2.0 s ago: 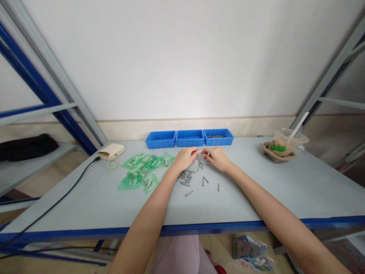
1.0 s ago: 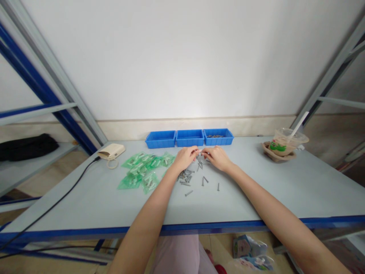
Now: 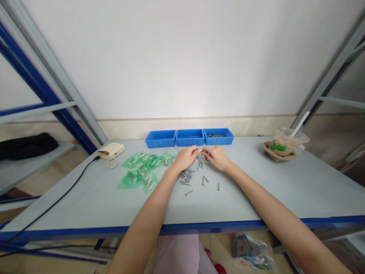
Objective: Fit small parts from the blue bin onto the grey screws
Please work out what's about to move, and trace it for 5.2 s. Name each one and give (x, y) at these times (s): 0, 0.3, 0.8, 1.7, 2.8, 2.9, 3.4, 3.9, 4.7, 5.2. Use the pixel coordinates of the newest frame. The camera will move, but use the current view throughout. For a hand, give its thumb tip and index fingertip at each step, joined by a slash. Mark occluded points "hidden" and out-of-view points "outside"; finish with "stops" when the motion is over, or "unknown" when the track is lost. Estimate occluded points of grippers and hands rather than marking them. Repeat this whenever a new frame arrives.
grey screw: (201, 151) (201, 152) (202, 152) (202, 151) (204, 145) (207, 136) hidden hidden hidden hidden
left hand: (200, 151)/(199, 156) (200, 151)/(198, 158) (200, 152)/(198, 158) (201, 152)/(199, 158) (185, 138)/(183, 153) (184, 138)/(183, 153) (186, 142)/(183, 154) (195, 150)/(193, 149) (197, 151)/(197, 153) (196, 149)/(195, 155)
right hand: (203, 153)/(202, 155) (203, 153)/(202, 154) (204, 153)/(203, 157) (205, 153)/(203, 156) (206, 147)/(205, 148) (210, 139)/(209, 141) (196, 148)/(197, 148) (198, 151)/(197, 152) stops

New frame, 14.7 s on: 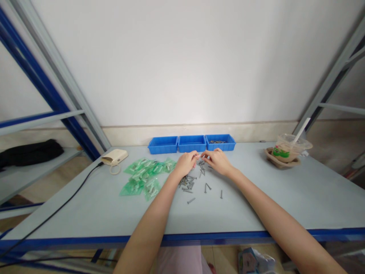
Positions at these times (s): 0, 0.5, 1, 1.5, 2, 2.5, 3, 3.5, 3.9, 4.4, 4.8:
left hand: (199, 156)/(199, 161) (200, 155)/(199, 161) (200, 155)/(198, 163) (199, 152)/(196, 164) (183, 146)/(182, 159) (191, 155)/(190, 156) (190, 160)/(192, 157) (193, 160)/(194, 160) (195, 158)/(195, 160) (195, 156)/(196, 157) (196, 154)/(195, 159)
right hand: (202, 158)/(202, 158) (202, 158)/(202, 159) (202, 159)/(203, 160) (204, 157)/(201, 159) (214, 136)/(213, 134) (199, 160)/(199, 161) (198, 158)/(198, 160) stops

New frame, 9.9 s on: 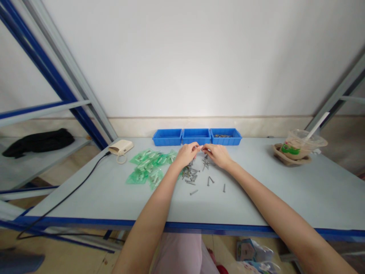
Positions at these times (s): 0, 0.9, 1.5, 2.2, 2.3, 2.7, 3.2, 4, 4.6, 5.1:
grey screw: (201, 148) (201, 147) (202, 148) (202, 147) (202, 148) (203, 149) (199, 158) (213, 142) hidden hidden
left hand: (202, 147)/(199, 153) (202, 147)/(199, 153) (202, 148)/(200, 150) (201, 147)/(199, 154) (201, 147)/(199, 153) (201, 148)/(200, 150) (199, 147)/(198, 151) (196, 156)/(193, 157) (197, 151)/(196, 152) (200, 150)/(200, 150)
right hand: (204, 150)/(203, 150) (203, 150)/(203, 151) (204, 150)/(202, 151) (203, 150)/(202, 149) (204, 150)/(203, 150) (205, 150)/(203, 151) (200, 159)/(200, 159) (215, 140)/(213, 142) (206, 147)/(204, 146) (203, 149)/(203, 151)

